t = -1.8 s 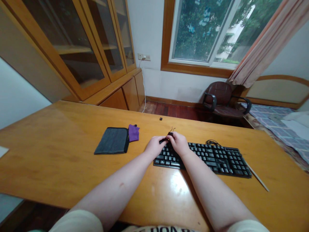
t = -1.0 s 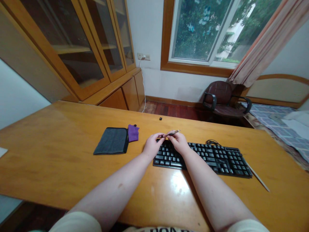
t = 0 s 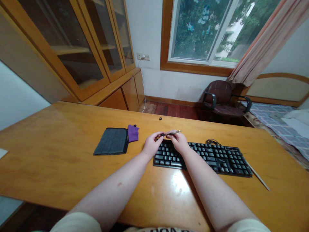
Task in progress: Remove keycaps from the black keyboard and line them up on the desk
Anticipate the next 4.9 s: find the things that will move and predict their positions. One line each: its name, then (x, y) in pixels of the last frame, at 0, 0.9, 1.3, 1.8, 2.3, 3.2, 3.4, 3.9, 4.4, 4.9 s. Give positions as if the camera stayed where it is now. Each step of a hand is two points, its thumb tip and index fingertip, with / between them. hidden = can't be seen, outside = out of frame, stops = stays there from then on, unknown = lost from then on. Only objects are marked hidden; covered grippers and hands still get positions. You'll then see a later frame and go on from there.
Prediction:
wire keycap puller: (172, 133) (171, 134) (169, 135) (165, 115) (166, 115) (176, 114) (179, 128) (176, 132) (172, 133) (168, 140)
black keycap: (162, 135) (163, 134) (165, 135) (164, 118) stops
left hand: (163, 137)/(164, 133) (163, 137)/(162, 131) (163, 136)/(162, 129) (158, 132)/(160, 132) (158, 132)/(160, 132) (161, 135)/(163, 134) (165, 139)/(167, 136) (171, 148)/(170, 140) (170, 147)/(169, 139) (169, 145)/(169, 144)
right hand: (168, 136)/(164, 135) (168, 136)/(165, 132) (166, 136)/(164, 134) (166, 119)/(165, 119) (164, 120)/(165, 119) (174, 116)/(170, 117) (175, 129)/(172, 128) (175, 132)/(174, 135) (171, 133)/(171, 137) (167, 143)/(166, 144)

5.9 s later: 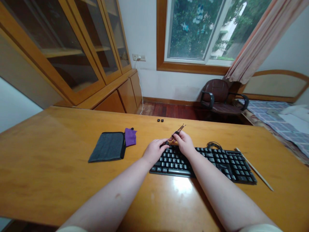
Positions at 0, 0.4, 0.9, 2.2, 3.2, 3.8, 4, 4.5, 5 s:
wire keycap puller: (176, 134) (184, 130) (175, 142) (168, 119) (167, 118) (165, 119) (165, 119) (165, 118) (168, 118)
black keycap: (165, 142) (164, 141) (165, 143) (166, 121) (166, 121) hidden hidden hidden (166, 120)
left hand: (168, 146)/(170, 140) (166, 144)/(167, 138) (167, 147)/(163, 141) (165, 141)/(167, 144) stops
right hand: (174, 134)/(172, 137) (181, 131)/(179, 132) (168, 144)/(165, 142) (166, 122)/(166, 120) (165, 121)/(165, 119) (163, 121)/(162, 120) (163, 120)/(162, 119) (164, 121)/(163, 117) (167, 121)/(166, 120)

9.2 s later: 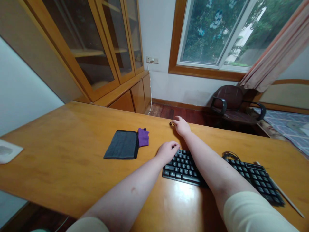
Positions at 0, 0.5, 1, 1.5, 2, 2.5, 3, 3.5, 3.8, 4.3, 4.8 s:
wire keycap puller: (174, 124) (174, 124) (182, 130) (194, 139) (190, 144) (190, 143) (196, 140) (197, 139) (199, 138) stops
black keycap: hidden hidden hidden hidden hidden (181, 150) (182, 142) (182, 142) (182, 143) (188, 150) (187, 146)
left hand: (179, 146)/(180, 148) (179, 146)/(180, 148) (179, 145)/(180, 147) (188, 154)/(186, 148) (187, 156)/(185, 151) (187, 153)/(185, 151) (184, 145)/(185, 142) (185, 146)/(184, 142) (186, 148)/(186, 143) (188, 155)/(187, 150) (187, 150)/(186, 146)

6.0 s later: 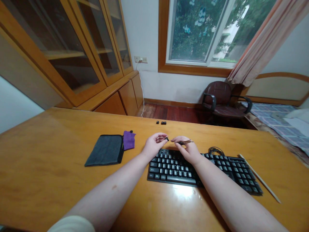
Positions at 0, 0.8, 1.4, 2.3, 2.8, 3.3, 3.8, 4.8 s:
wire keycap puller: (182, 142) (175, 120) (170, 120) (181, 113) (180, 140) (176, 146) (180, 146) (185, 142)
black keycap: (167, 139) (172, 125) (168, 123) stops
black keycap: hidden hidden hidden hidden hidden hidden (172, 152) (169, 144)
left hand: (167, 141)/(167, 137) (160, 134)/(160, 135) (159, 134)/(160, 136) (159, 134)/(160, 135) (178, 156)/(176, 150) (176, 155)/(175, 152) (176, 153)/(176, 151) (172, 147)/(173, 143)
right hand: (176, 145)/(173, 144) (172, 128)/(172, 125) (169, 124)/(170, 123) (180, 112)/(175, 115) (179, 139)/(176, 142) (176, 147)/(174, 150) (176, 148)/(173, 150) (178, 144)/(175, 145)

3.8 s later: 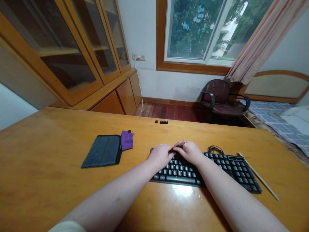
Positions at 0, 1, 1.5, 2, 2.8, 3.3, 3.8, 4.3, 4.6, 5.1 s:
wire keycap puller: (179, 146) (185, 142) (183, 141) (182, 140) (171, 120) (171, 120) (171, 120) (186, 117) (182, 137) (177, 144)
black keyboard: (202, 169) (202, 169) (202, 169) (202, 169) (202, 169) (202, 169) (202, 169) (203, 171) (197, 172) (199, 172)
black keycap: (171, 151) (168, 143) (169, 142) (176, 140) (170, 122) stops
left hand: (175, 153)/(175, 151) (171, 146)/(172, 143) (169, 143)/(170, 138) (173, 148)/(171, 138) (177, 155)/(176, 149) (177, 155)/(176, 149) (177, 155)/(176, 149) (178, 160)/(177, 153) (174, 161)/(173, 153) (176, 161)/(175, 154)
right hand: (175, 147)/(172, 149) (178, 143)/(175, 145) (180, 141)/(174, 139) (176, 142)/(174, 139) (170, 123)/(170, 122) (170, 124)/(171, 122) (169, 124)/(171, 122) (185, 111)/(180, 117) (180, 136)/(179, 139) (175, 145)/(175, 147)

